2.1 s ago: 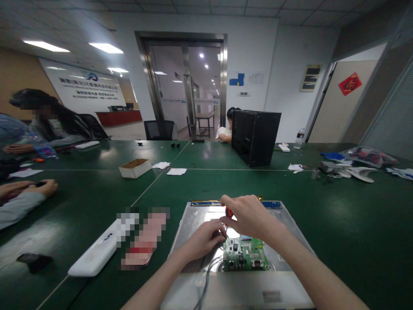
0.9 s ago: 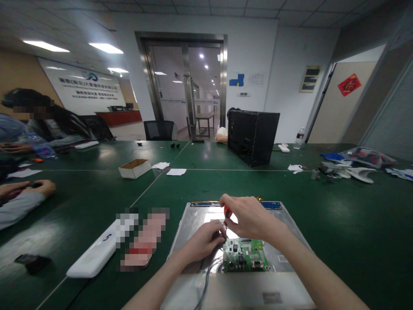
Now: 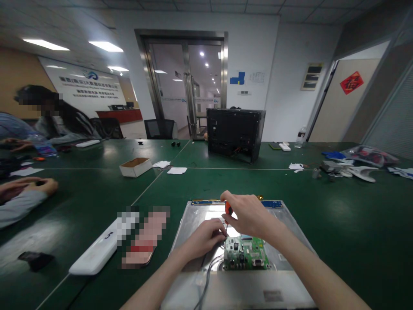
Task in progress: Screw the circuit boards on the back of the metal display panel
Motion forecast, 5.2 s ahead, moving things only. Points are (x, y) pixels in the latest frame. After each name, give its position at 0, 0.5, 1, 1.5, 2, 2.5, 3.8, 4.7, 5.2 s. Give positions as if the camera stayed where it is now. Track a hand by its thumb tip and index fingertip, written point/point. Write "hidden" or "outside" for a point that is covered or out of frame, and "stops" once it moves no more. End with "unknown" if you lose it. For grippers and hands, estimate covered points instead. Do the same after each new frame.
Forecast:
orange-handled screwdriver: (228, 212) (229, 211) (229, 212) (230, 211) (234, 206) (240, 203) (239, 207) (239, 212) (243, 211)
left hand: (224, 238)/(226, 241) (221, 239)/(225, 240) (221, 239)/(225, 240) (220, 239)/(224, 240) (219, 236)/(223, 236) (215, 229)/(220, 224) (216, 227)/(218, 229) (217, 262)/(220, 268) (220, 246)/(224, 247)
right hand: (227, 215)/(222, 205) (229, 215)/(225, 206) (227, 215)/(225, 206) (229, 213)/(226, 204) (233, 209)/(230, 199) (238, 205)/(236, 198) (237, 210)/(236, 203) (235, 219)/(234, 207) (238, 219)/(238, 208)

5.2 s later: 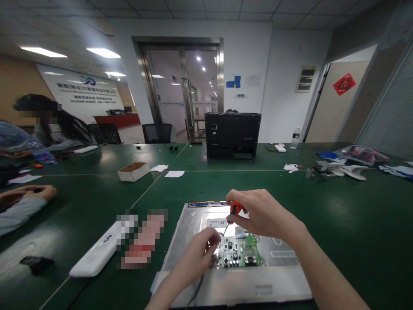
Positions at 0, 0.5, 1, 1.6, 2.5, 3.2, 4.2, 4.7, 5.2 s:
orange-handled screwdriver: (234, 211) (236, 209) (238, 210) (236, 211) (234, 219) (234, 217) (233, 218) (233, 218) (232, 224)
left hand: (215, 246)/(219, 247) (203, 208)/(206, 207) (221, 258)/(225, 254) (219, 269)/(221, 263) (214, 264)/(213, 264) (211, 266)/(215, 273) (218, 267)/(224, 266) (219, 267)/(222, 268) (217, 266)/(222, 269)
right hand: (230, 219)/(230, 208) (232, 218)/(232, 206) (235, 218)/(234, 207) (232, 219)/(231, 209) (231, 227)/(229, 217) (231, 226)/(230, 216) (230, 228)/(229, 217) (230, 227)/(229, 217) (230, 235)/(225, 223)

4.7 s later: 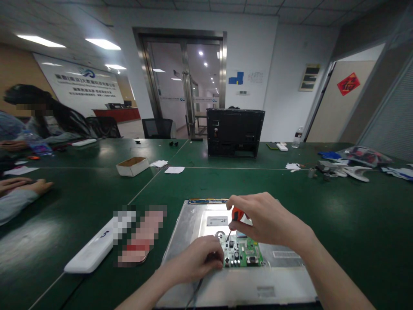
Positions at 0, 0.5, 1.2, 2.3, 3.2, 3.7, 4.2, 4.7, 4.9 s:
orange-handled screwdriver: (236, 217) (235, 223) (231, 232) (224, 239) stops
right hand: (233, 226)/(232, 215) (232, 234)/(228, 222) (229, 243)/(221, 229) (224, 245)/(222, 237) (223, 246)/(222, 238) (221, 248)/(219, 236) (224, 248)/(220, 238) (225, 251)/(221, 240) (225, 244)/(220, 236)

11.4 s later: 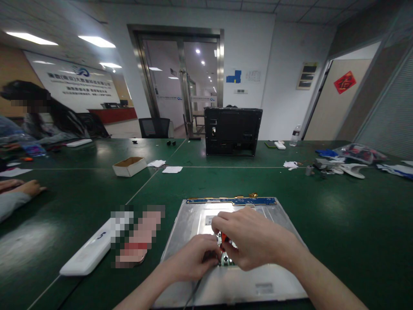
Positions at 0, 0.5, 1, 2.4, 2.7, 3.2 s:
right hand: (226, 249)/(221, 238) (227, 249)/(224, 240) (222, 248)/(224, 240) (227, 250)/(221, 239) (217, 245)/(224, 238) (220, 242)/(223, 238)

